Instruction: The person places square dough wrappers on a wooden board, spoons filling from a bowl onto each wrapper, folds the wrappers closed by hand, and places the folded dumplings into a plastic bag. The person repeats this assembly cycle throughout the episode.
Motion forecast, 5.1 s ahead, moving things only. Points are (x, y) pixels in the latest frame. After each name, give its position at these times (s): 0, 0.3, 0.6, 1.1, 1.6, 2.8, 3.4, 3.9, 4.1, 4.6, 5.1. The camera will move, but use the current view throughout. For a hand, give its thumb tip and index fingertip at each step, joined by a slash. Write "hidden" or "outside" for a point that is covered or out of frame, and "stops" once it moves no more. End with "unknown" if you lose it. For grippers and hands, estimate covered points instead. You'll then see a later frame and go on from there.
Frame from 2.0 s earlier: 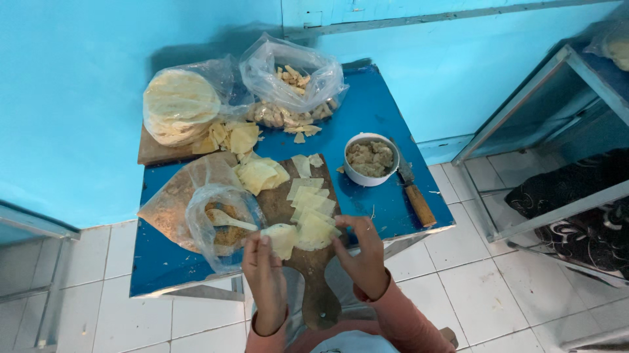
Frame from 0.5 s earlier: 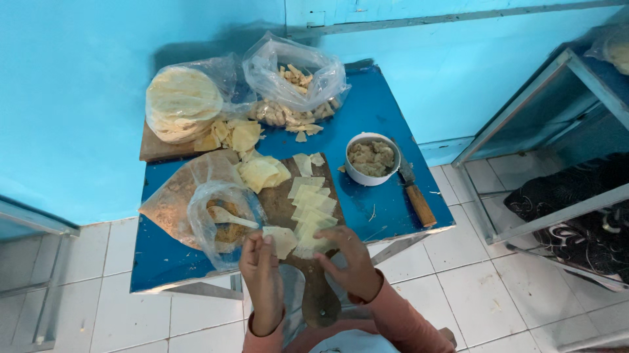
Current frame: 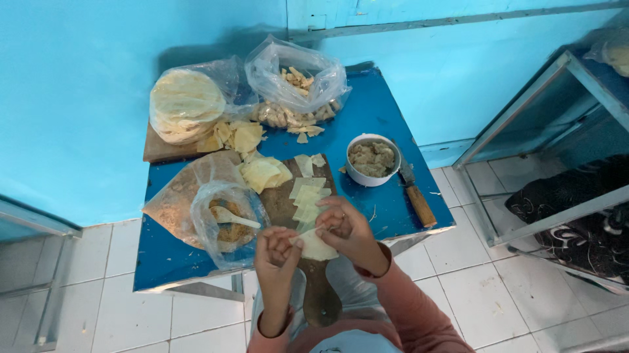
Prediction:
pale dough wrapper piece: (316, 244) (283, 189) (261, 177) stops
left hand: (298, 244)/(284, 231) (287, 240)/(271, 226) (287, 244)/(281, 235) (303, 246)/(299, 236) (301, 246)/(298, 238) (316, 257)/(314, 243) (318, 257)/(313, 243) stops
right hand: (317, 234)/(318, 205) (287, 180)/(279, 152) (345, 182)/(347, 149) (363, 190)/(360, 172) (365, 189)/(357, 174) (333, 236)/(317, 223) (337, 234)/(315, 228) (335, 225)/(316, 214) (334, 228)/(314, 215) (332, 227)/(315, 218) (330, 225)/(313, 209)

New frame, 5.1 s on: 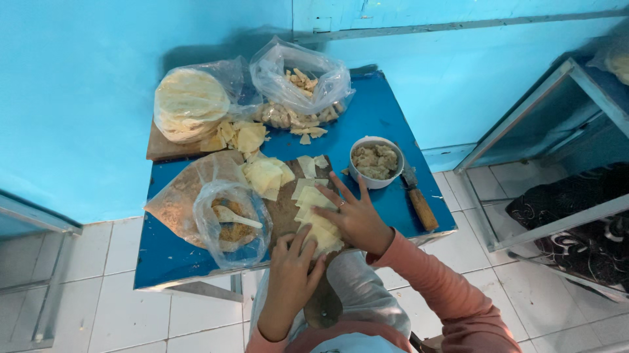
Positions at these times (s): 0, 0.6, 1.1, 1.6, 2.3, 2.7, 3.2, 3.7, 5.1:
left hand: (322, 258)/(314, 243) (311, 240)/(306, 225) (309, 234)/(305, 215) (309, 235)/(304, 214) (307, 224)/(304, 205) stops
right hand: (331, 227)/(314, 211) (331, 219)/(313, 213) (350, 195)/(356, 172) (367, 189)/(361, 177) (343, 204)/(333, 190) (331, 207)/(315, 194) (335, 208)/(312, 198) (327, 201)/(307, 191) (330, 195)/(312, 185)

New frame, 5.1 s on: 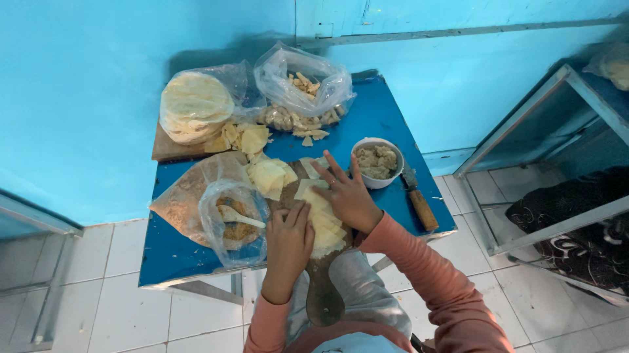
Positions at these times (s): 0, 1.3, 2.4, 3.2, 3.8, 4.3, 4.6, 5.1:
white plastic spoon: (241, 218) (237, 220) (339, 228) (334, 238) (295, 211) (235, 227) stops
left hand: (309, 224)/(307, 204) (234, 265)/(236, 255) (309, 253)/(299, 250) (305, 246)/(301, 241) (311, 252)/(310, 243) (314, 262)/(318, 245) (315, 263)/(319, 244) (318, 255)/(318, 244)
right hand: (331, 196)/(314, 186) (248, 213)/(243, 197) (365, 222)/(374, 208) (364, 246)/(373, 240) (322, 206)/(329, 188) (340, 244)/(346, 215) stops

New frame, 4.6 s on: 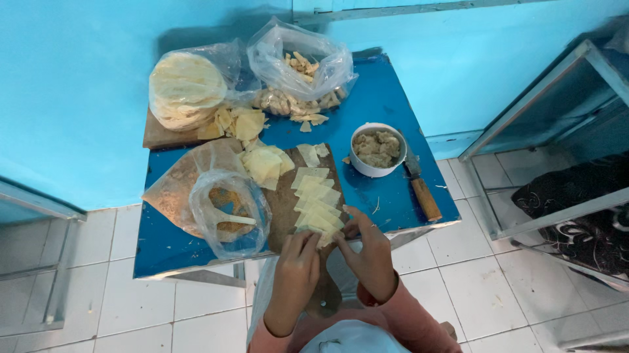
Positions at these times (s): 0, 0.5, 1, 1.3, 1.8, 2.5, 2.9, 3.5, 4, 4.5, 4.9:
left hand: (313, 253)/(318, 234) (316, 245)/(316, 234) (317, 243)/(317, 235) (317, 241)/(314, 226) (317, 244)/(315, 232) (317, 243)/(314, 232) (315, 245)/(315, 236) (317, 250)/(314, 235) (315, 242)/(315, 235) (314, 233)/(314, 228) (311, 239)/(312, 232)
right hand: (335, 236)/(347, 205) (337, 237)/(347, 208) (328, 236)/(338, 212) (326, 236)/(333, 216) (323, 245)/(334, 215) (326, 242)/(330, 223) (328, 251)/(324, 227) (327, 247)/(315, 230) (328, 244)/(324, 222) (327, 237)/(318, 211) (323, 234)/(315, 206)

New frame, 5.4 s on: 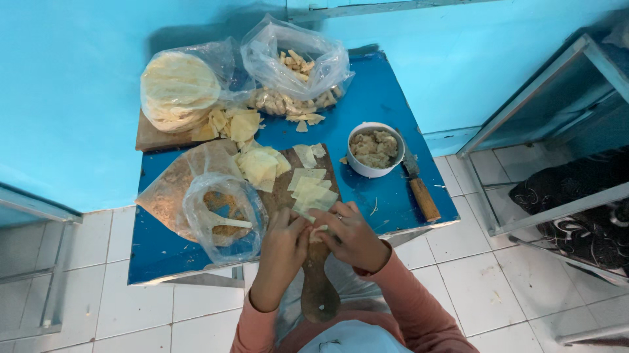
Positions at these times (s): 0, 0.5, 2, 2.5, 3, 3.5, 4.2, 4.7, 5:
clear plastic bag of rolled dumplings: (296, 67) (296, 67) (296, 67) (296, 67) (296, 67) (296, 67) (308, 88) stops
pale yellow dough wrapper: (316, 232) (315, 232) (333, 96) (333, 110) (325, 109) (299, 62) hidden hidden hidden
left hand: (307, 229)/(308, 225) (307, 221)/(306, 217) (316, 219)/(310, 208) (316, 222)/(310, 213) (316, 224)/(310, 217) (316, 226)/(308, 212) (316, 227)/(306, 211) (311, 225)/(305, 217) (308, 215)/(305, 212)
right hand: (319, 235)/(310, 211) (315, 225)/(309, 209) (339, 122)/(343, 82) (355, 105)/(345, 90) (337, 118)/(326, 116) (313, 79)/(304, 56) (325, 128)/(291, 89) (335, 224)/(333, 191) (336, 214)/(340, 188)

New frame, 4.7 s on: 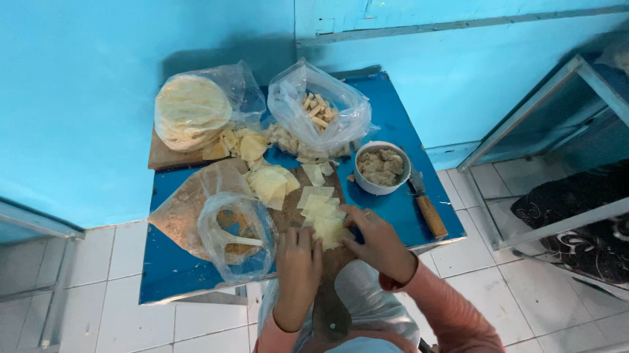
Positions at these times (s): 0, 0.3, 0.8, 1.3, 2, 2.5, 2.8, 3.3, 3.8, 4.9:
white plastic spoon: (240, 239) (240, 239) (240, 239) (240, 239) (243, 223) (258, 223) (322, 213) (343, 236) (342, 243) (243, 238)
pale yellow dough wrapper: (330, 233) (330, 233) (328, 223) (319, 244) (326, 246) (330, 247) stops
left hand: (319, 242)/(313, 233) (316, 232)/(312, 228) (310, 229)/(307, 218) (313, 257)/(307, 247) (313, 253)/(307, 242) (313, 251)/(309, 240) (310, 251)/(306, 237) (314, 251)/(304, 230) (312, 250)/(300, 233) (322, 246)/(316, 231)
right hand: (343, 240)/(340, 207) (343, 230)/(347, 204) (345, 217)/(351, 194) (306, 248)/(302, 233) (264, 221)/(251, 204) (281, 210)/(274, 192) (352, 203)/(354, 183) (374, 239)/(381, 230) (378, 252)/(380, 252) (346, 250)/(352, 224)

